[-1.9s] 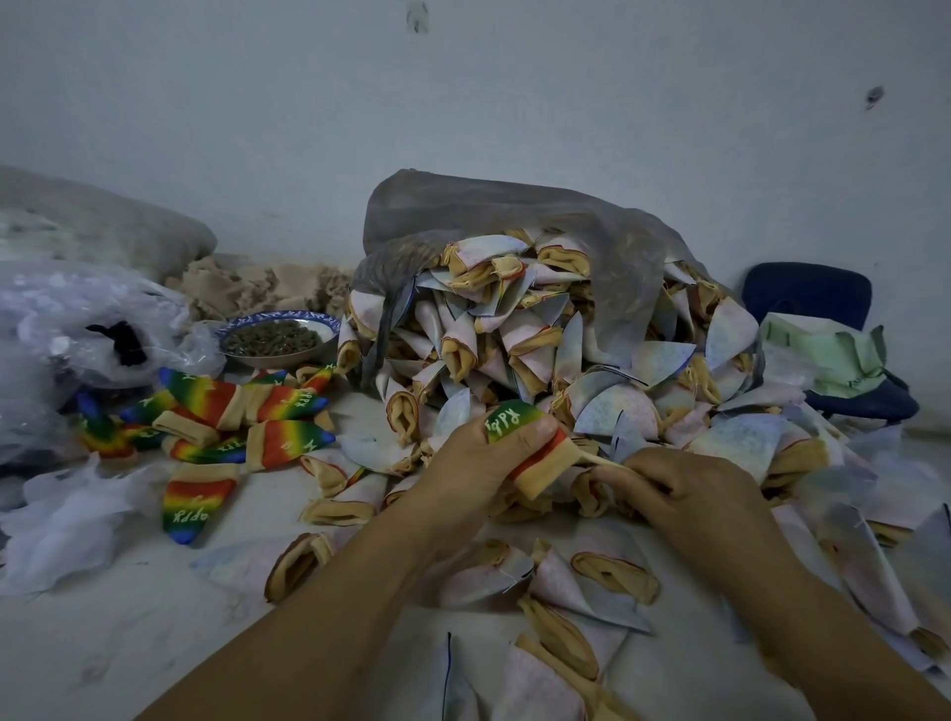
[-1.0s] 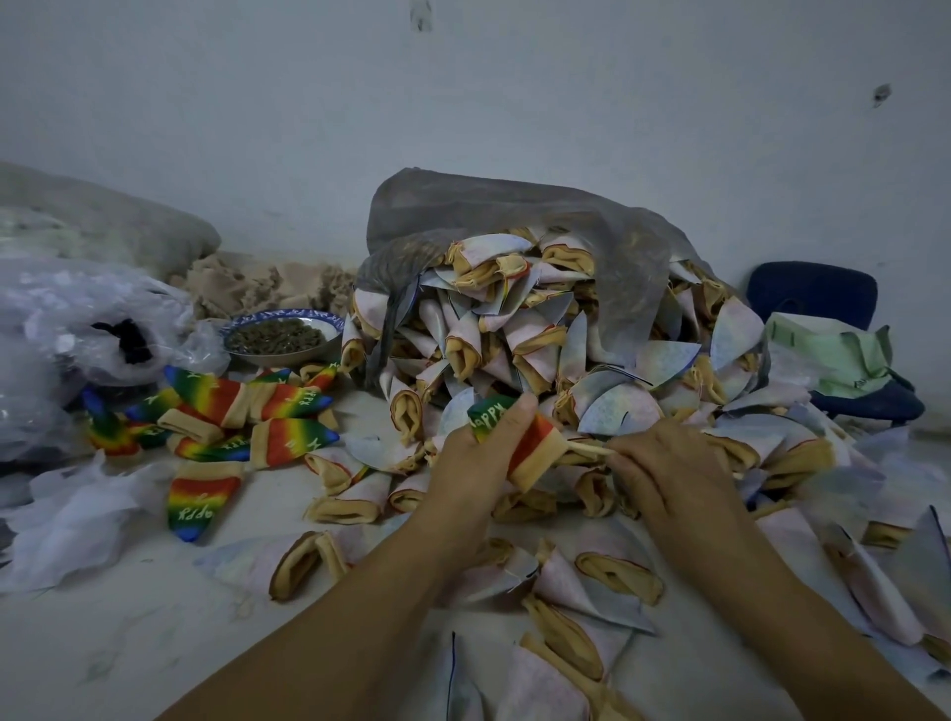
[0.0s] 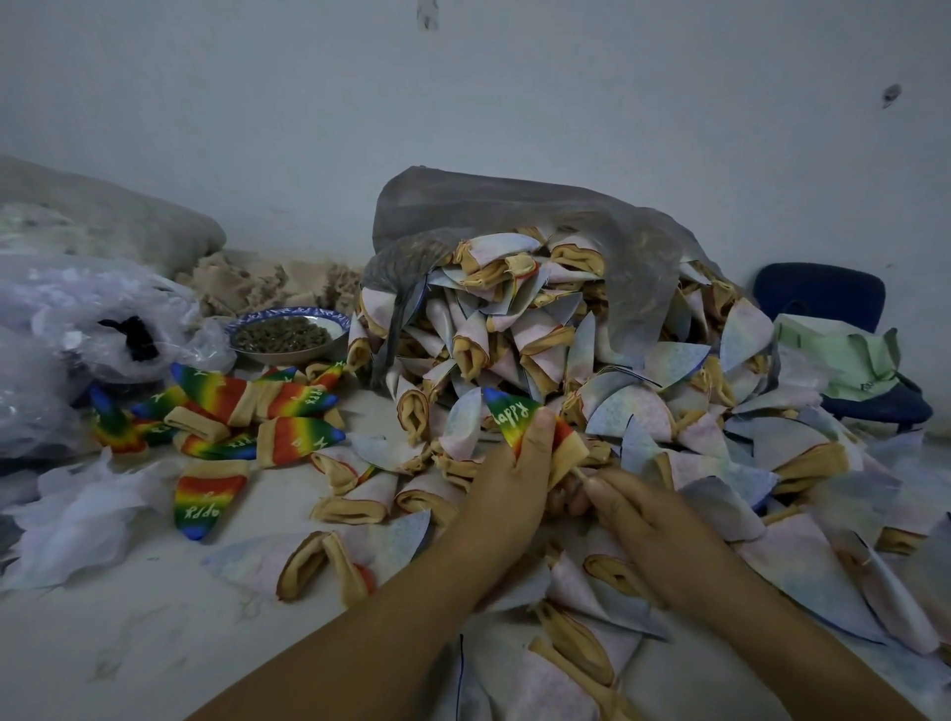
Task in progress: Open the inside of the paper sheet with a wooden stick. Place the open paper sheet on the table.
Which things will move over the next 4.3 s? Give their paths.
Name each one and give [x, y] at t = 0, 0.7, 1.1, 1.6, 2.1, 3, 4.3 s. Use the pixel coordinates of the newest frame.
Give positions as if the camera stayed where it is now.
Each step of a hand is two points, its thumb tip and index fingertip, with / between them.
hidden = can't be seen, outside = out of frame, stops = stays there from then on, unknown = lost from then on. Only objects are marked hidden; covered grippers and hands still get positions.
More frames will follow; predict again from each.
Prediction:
wooden stick: [582, 477] [598, 458] [597, 457] [603, 457] [606, 460] [620, 403] [669, 393]
rainbow cone-shaped sheet: [535, 431] [531, 417] [545, 413] [539, 431] [547, 434] [258, 425] [258, 425]
rainbow cone-shaped sheet: [540, 503] [540, 503] [540, 503] [540, 503] [540, 503] [540, 503] [600, 445]
left hand: [546, 402]/[566, 466] [516, 397]/[529, 448] [535, 390]/[547, 441] [529, 390]/[554, 402] [536, 390]/[587, 416] [552, 417]/[560, 432] [571, 423]/[596, 433]
right hand: [584, 483]/[567, 505] [603, 471]/[598, 482] [597, 468]/[586, 489] [618, 468]/[604, 473] [608, 469]/[588, 463] [654, 446]/[651, 452] [621, 435]/[602, 446]

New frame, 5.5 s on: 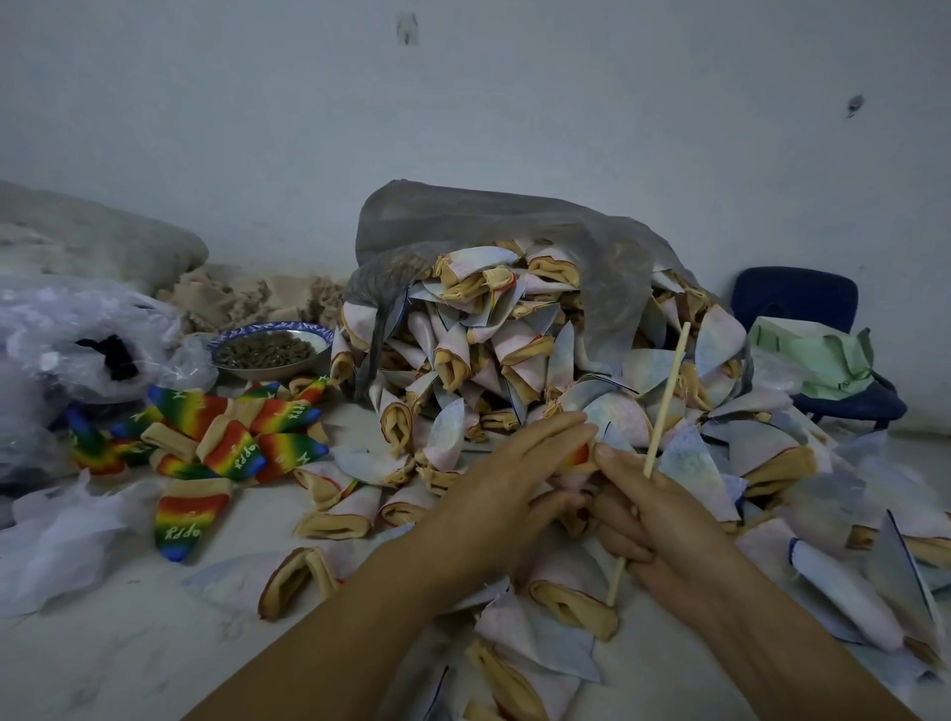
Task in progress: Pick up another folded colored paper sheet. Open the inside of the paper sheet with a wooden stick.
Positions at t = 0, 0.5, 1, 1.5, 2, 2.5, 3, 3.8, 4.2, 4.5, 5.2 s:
wooden stick: [652, 453] [641, 419] [654, 420] [639, 415] [562, 433] [586, 414] [609, 404] [517, 454] [529, 460] [526, 469] [530, 475]
rainbow cone-shaped sheet: [580, 461] [568, 453] [572, 457] [577, 471] [559, 456] [552, 439] [556, 460] [442, 423] [463, 435] [466, 438] [476, 433]
left hand: [577, 488]/[590, 419] [565, 440]/[575, 440] [569, 441]/[590, 430] [577, 443]/[569, 451] [557, 433]/[540, 444] [534, 442]/[516, 453] [554, 407]/[579, 411] [423, 374]/[477, 382] [470, 380]/[481, 406] [488, 393]/[476, 432] [430, 381]/[501, 441]
right hand: [598, 444]/[567, 469] [597, 453]/[562, 429] [598, 454]/[572, 463] [582, 464]/[591, 480] [578, 461]/[597, 478] [563, 461]/[591, 482] [559, 466]/[575, 481] [565, 475]/[559, 485] [567, 487]/[567, 495] [548, 488]/[545, 504] [547, 487]/[537, 512]

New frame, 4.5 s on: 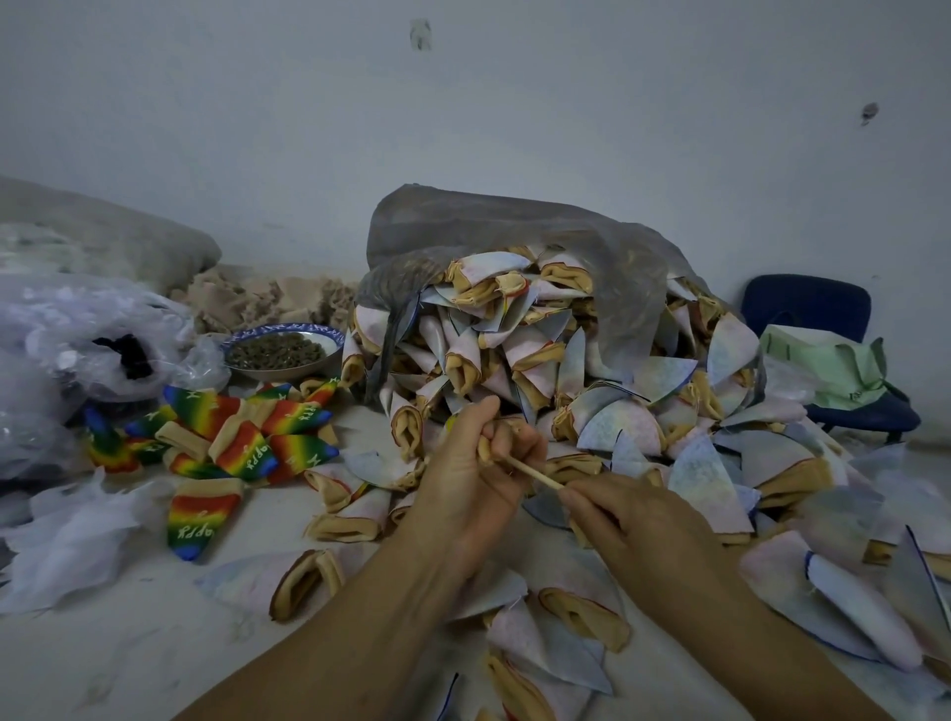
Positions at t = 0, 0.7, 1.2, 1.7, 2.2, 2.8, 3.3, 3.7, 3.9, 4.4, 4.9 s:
wooden stick: [538, 476] [542, 482] [521, 484] [562, 456] [572, 458] [572, 464] [560, 471] [556, 472] [553, 475] [560, 467] [565, 464]
rainbow cone-shaped sheet: [478, 443] [488, 439] [470, 437] [526, 400] [535, 409] [536, 418] [517, 413] [507, 413] [509, 418] [522, 408] [530, 409]
left hand: [501, 398]/[489, 438] [443, 386]/[514, 447] [425, 394]/[490, 448] [523, 394]/[507, 354] [510, 393]/[518, 373] [509, 409]/[525, 392] [486, 397]/[496, 393] [478, 393]/[487, 392] [484, 400]/[503, 398] [496, 400]/[504, 380] [513, 403]/[506, 443]
right hand: [560, 495]/[556, 511] [559, 494]/[549, 519] [541, 496]/[517, 525] [589, 474]/[564, 505] [589, 477]/[573, 502] [593, 481]/[578, 510] [590, 489]/[568, 523] [592, 494]/[569, 525] [581, 493]/[560, 524] [585, 482]/[556, 515] [592, 484]/[563, 508]

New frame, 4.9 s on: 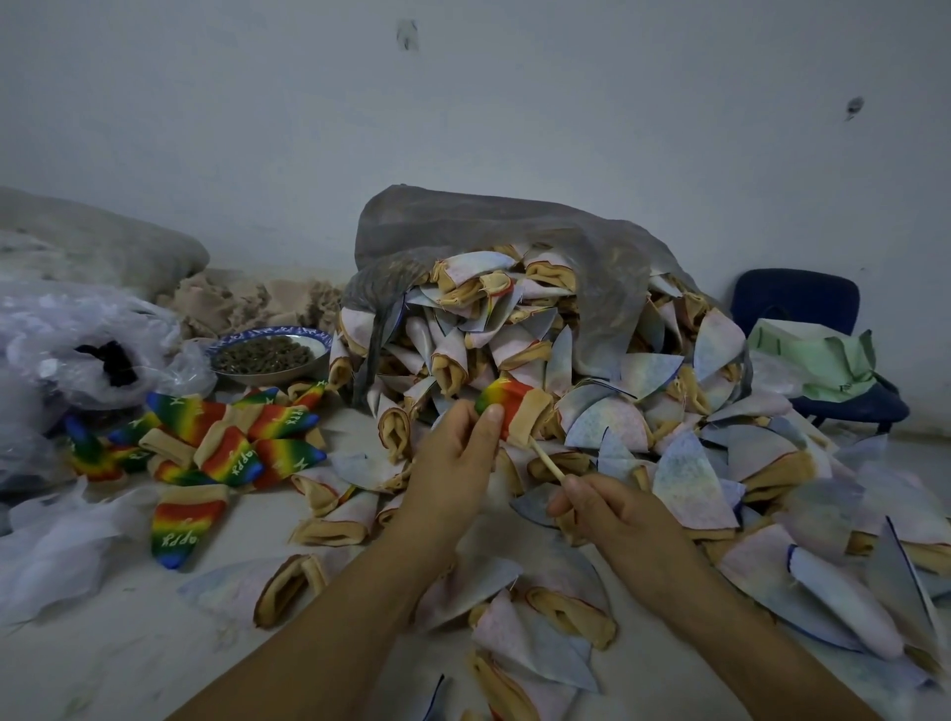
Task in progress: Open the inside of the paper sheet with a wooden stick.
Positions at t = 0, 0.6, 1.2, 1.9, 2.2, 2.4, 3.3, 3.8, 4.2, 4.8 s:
rainbow cone-shaped sheet: [514, 409] [505, 405] [520, 411] [489, 449] [490, 452] [490, 455] [492, 448] [496, 454] [496, 452] [493, 444]
left hand: [497, 403]/[491, 444] [486, 401]/[487, 443] [508, 415]/[515, 455] [502, 411]/[524, 403] [516, 447]/[531, 412] [517, 431]/[527, 418] [500, 406]/[532, 435] [515, 421]/[543, 435] [518, 414]/[542, 450] [517, 414]/[565, 456]
right hand: [576, 483]/[549, 507] [583, 479]/[577, 502] [577, 473]/[556, 471] [571, 492]/[549, 473] [571, 498]/[551, 483] [565, 499]/[539, 482] [570, 494]/[558, 510] [576, 496]/[561, 513] [577, 491]/[555, 493] [565, 497]/[546, 511]

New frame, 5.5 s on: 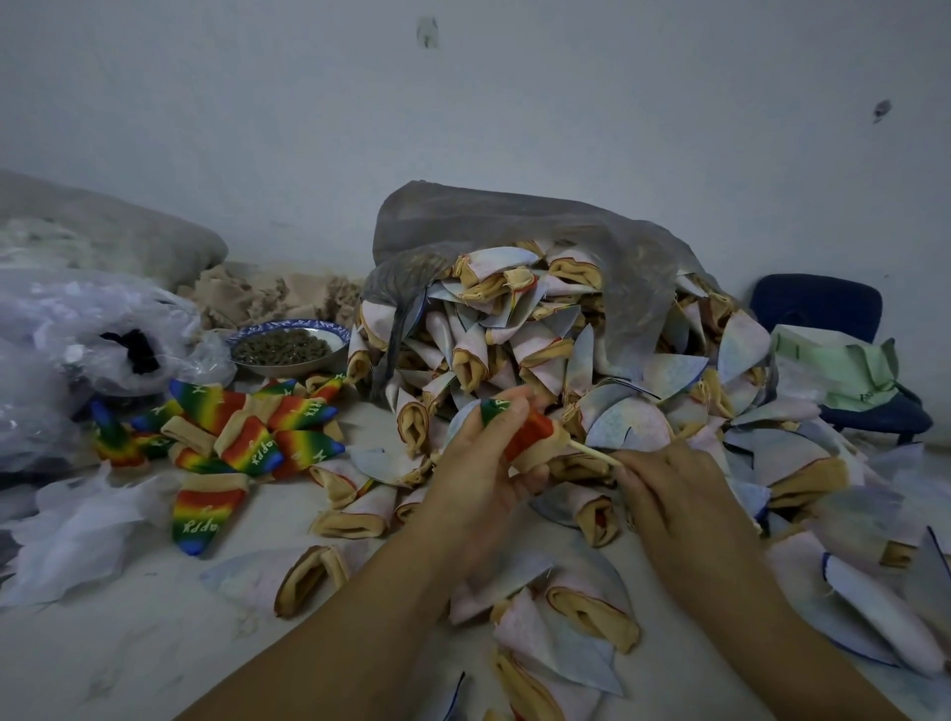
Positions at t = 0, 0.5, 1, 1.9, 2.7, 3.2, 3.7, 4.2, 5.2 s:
wooden stick: [597, 455] [620, 442] [615, 447] [592, 451] [579, 464] [611, 456] [603, 461] [604, 451] [603, 459]
rainbow cone-shaped sheet: [525, 431] [540, 431] [542, 422] [515, 417] [531, 412] [549, 426] [542, 428] [534, 420] [549, 430]
left hand: [525, 403]/[540, 391] [536, 409]/[551, 420] [535, 405]/[559, 425] [521, 398]/[523, 458] [565, 409]/[556, 425] [583, 450]/[545, 466] [554, 423]/[559, 460] [512, 390]/[553, 417] [527, 399]/[557, 447]
right hand: [629, 473]/[615, 461] [661, 454]/[643, 447] [641, 456]/[627, 459] [621, 467]/[603, 473] [591, 476]/[563, 495] [619, 470]/[599, 469] [617, 480]/[594, 478] [629, 476]/[607, 479] [610, 472]/[594, 505]

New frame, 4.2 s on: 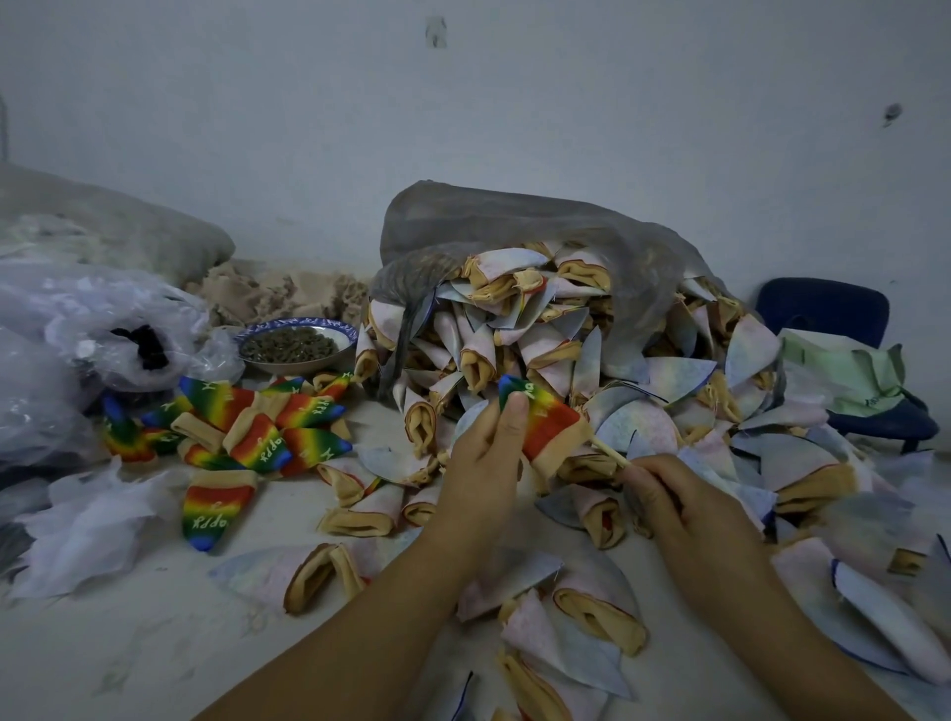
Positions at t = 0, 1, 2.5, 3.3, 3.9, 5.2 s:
wooden stick: [612, 453] [612, 462] [585, 482] [614, 463] [618, 466] [607, 495]
rainbow cone-shaped sheet: [544, 422] [559, 432] [520, 438] [556, 421] [561, 428] [551, 459]
left hand: [523, 392]/[563, 419] [537, 401]/[567, 450] [522, 403]/[520, 423] [567, 414]/[571, 422] [577, 424]/[579, 457] [544, 410]/[587, 433]
right hand: [638, 479]/[615, 481] [619, 475]/[603, 508] [594, 490]/[607, 517] [630, 485]/[615, 507] [632, 485]/[617, 500] [605, 503]/[589, 518]

